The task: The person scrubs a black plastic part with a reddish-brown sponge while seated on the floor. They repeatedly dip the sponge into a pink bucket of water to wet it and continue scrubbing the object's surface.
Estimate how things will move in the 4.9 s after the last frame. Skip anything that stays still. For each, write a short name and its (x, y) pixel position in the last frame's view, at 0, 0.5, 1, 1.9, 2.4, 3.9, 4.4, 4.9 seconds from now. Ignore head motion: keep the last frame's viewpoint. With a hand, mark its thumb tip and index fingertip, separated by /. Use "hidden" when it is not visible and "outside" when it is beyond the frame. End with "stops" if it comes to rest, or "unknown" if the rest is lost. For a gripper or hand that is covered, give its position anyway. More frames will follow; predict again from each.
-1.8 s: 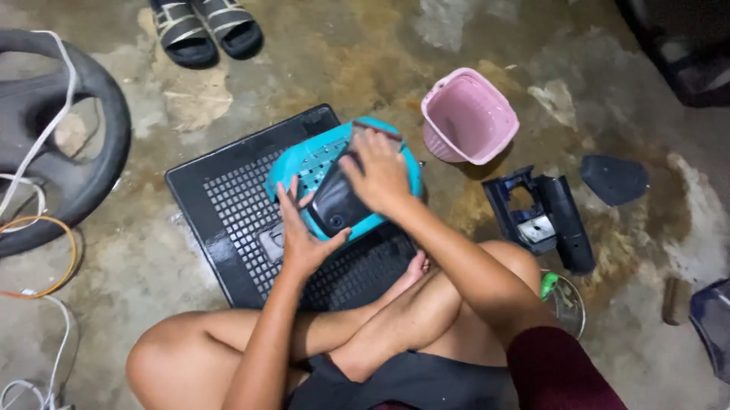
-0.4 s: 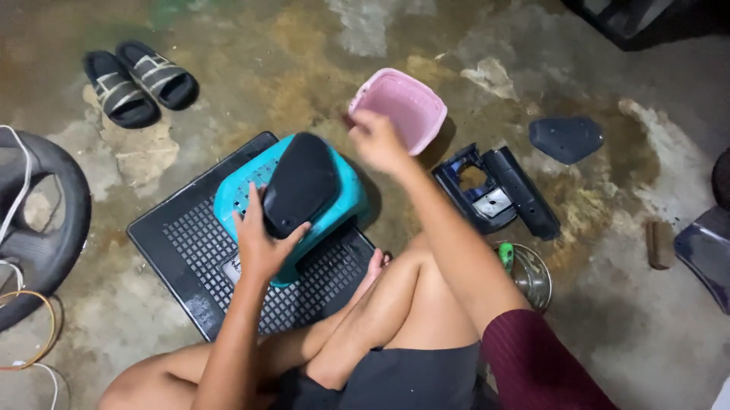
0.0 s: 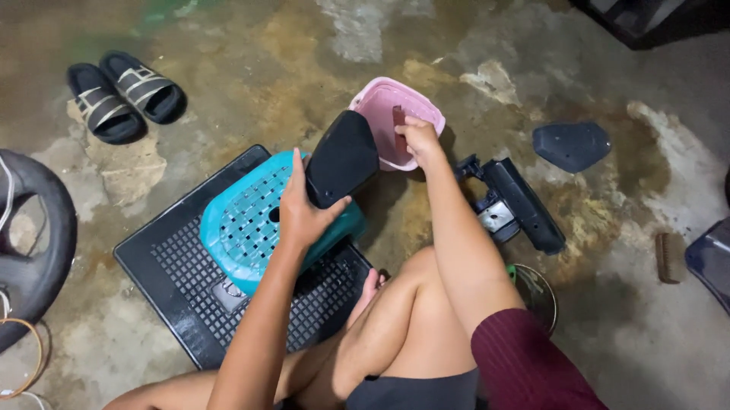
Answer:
black plastic cover: (341, 158) (349, 151) (378, 127) (359, 120) (320, 138) (253, 220) stops
reddish-brown sanding sponge: (400, 128) (401, 120) (408, 91) (404, 107) (393, 122) (270, 229) (264, 204) (254, 203)
left hand: (347, 199)/(295, 147) (354, 184)/(301, 139) (388, 154)/(332, 110) (361, 157)/(331, 105) (327, 180)/(289, 128) (271, 268)/(217, 232) (272, 266)/(219, 231) (275, 265)/(204, 234)
right hand: (395, 126)/(402, 115) (403, 139)/(389, 128) (400, 117)/(379, 112) (403, 117)/(405, 101) (392, 128)/(393, 113) (298, 253)/(257, 248) (264, 270)/(249, 223) (259, 263)/(242, 224)

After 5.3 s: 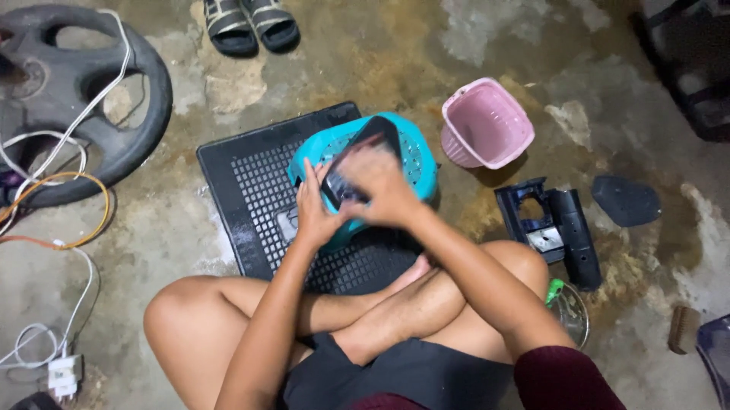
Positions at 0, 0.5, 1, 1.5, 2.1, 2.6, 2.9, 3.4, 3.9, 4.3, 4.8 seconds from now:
black plastic cover: (362, 162) (363, 174) (371, 170) (371, 172) (374, 174) (373, 171) (374, 168) (368, 176) (369, 171) stops
reddish-brown sanding sponge: (363, 150) (373, 138) (353, 165) (381, 146) (407, 135) (354, 172) (359, 166) (396, 134) (377, 171) (392, 166) (380, 178)
left hand: (354, 203)/(305, 158) (363, 218)/(299, 164) (361, 219)/(306, 162) (362, 217)/(310, 159) (366, 216)/(311, 158) (359, 219)/(312, 160) (362, 216)/(313, 159) (362, 216)/(309, 160) (363, 218)/(313, 160) (364, 216)/(316, 160) (363, 220)/(320, 162)
right hand: (337, 213)/(336, 171) (353, 176)/(353, 146) (343, 218)/(340, 179) (345, 192)/(359, 151) (377, 160)/(385, 136) (333, 230)/(335, 186) (334, 219)/(339, 175) (366, 160)/(371, 138) (335, 233)/(352, 182) (348, 207)/(373, 166) (329, 235)/(355, 184)

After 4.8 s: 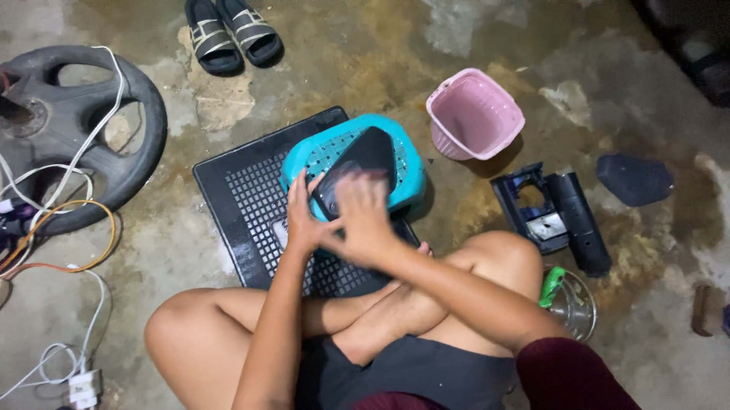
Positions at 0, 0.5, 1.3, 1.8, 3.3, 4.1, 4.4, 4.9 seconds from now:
black plastic cover: (356, 172) (349, 177) (353, 157) (347, 165) (352, 166) (352, 171) (353, 172) (358, 169)
reddish-brown sanding sponge: (362, 179) (378, 145) (350, 156) (380, 129) (348, 153) (398, 132) (428, 134) (436, 129)
left hand: (350, 221)/(303, 168) (351, 221)/(302, 168) (347, 208)/(295, 156) (348, 206)/(293, 155) (344, 210)/(291, 161) (347, 216)/(302, 161) (347, 215)/(304, 162) (345, 211)/(319, 166)
right hand: (316, 239)/(338, 187) (341, 178)/(359, 143) (320, 210)/(327, 170) (358, 158)/(363, 132) (329, 200)/(326, 168) (399, 141)/(393, 128) (428, 129)/(430, 122) (442, 114)/(442, 110)

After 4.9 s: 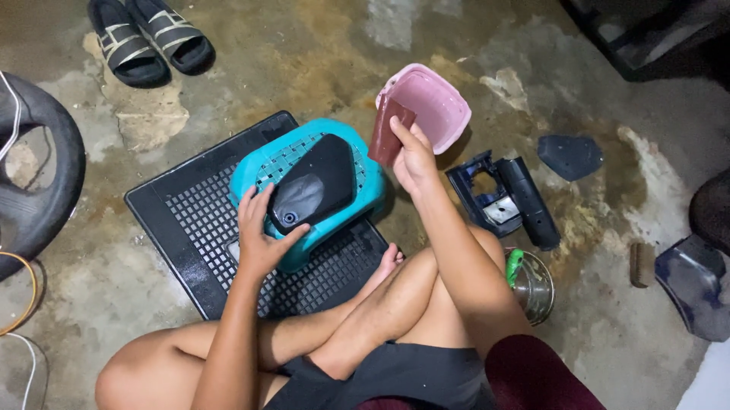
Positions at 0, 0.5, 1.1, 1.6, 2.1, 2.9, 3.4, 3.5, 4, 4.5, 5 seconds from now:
reddish-brown sanding sponge: (389, 131) (420, 97) (435, 114) (451, 92) (435, 90) (401, 103) (306, 173) (302, 189) (307, 166) (298, 181) (295, 178)
left hand: (306, 228)/(271, 183) (308, 226)/(285, 192) (306, 221)/(285, 190) (306, 221)/(286, 192) (306, 222)/(285, 190) (308, 225)/(285, 192) (305, 225)/(256, 181) (305, 225)/(253, 180) (311, 230)/(240, 183) (307, 229)/(236, 183) (304, 228)/(234, 185)
right hand: (393, 115)/(393, 111) (410, 97)/(417, 84) (431, 125)/(426, 120) (441, 114)/(428, 109) (433, 105)/(428, 93) (385, 110)/(396, 109) (323, 193)/(291, 184) (305, 212)/(278, 205) (305, 193)/(282, 181) (288, 215)/(265, 204) (284, 205)/(266, 196)

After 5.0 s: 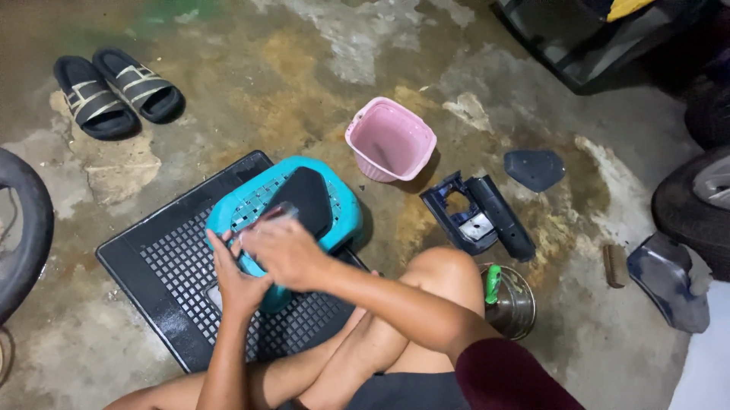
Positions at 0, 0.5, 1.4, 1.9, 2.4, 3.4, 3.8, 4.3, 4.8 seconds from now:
black plastic cover: (290, 212) (289, 219) (289, 219) (284, 222) (283, 222) (286, 219) (278, 228) (286, 227) (282, 223)
reddish-brown sanding sponge: (269, 221) (280, 210) (292, 207) (309, 193) (305, 199) (279, 229) (309, 179) (316, 179) (298, 197)
right hand: (260, 250)/(241, 242) (262, 236)/(254, 221) (259, 249)/(262, 212) (276, 228)/(282, 194) (274, 233)/(276, 200) (271, 267)/(252, 251) (292, 200)/(284, 185) (291, 194)/(289, 182) (275, 217)/(272, 200)

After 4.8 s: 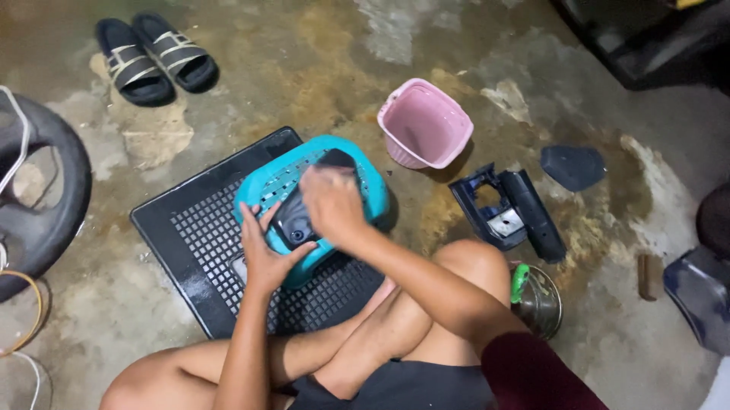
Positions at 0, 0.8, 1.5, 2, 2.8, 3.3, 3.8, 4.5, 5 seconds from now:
reddish-brown sanding sponge: (330, 174) (343, 158) (314, 191) (344, 148) (341, 173) (341, 170) (309, 227) (328, 208) (349, 171)
right hand: (305, 193)/(303, 176) (320, 172)/(317, 160) (285, 223)/(285, 201) (332, 159)/(334, 151) (335, 204)/(320, 179) (335, 192)/(316, 176) (307, 256)/(287, 236) (315, 245)/(308, 214) (340, 200)/(329, 172)

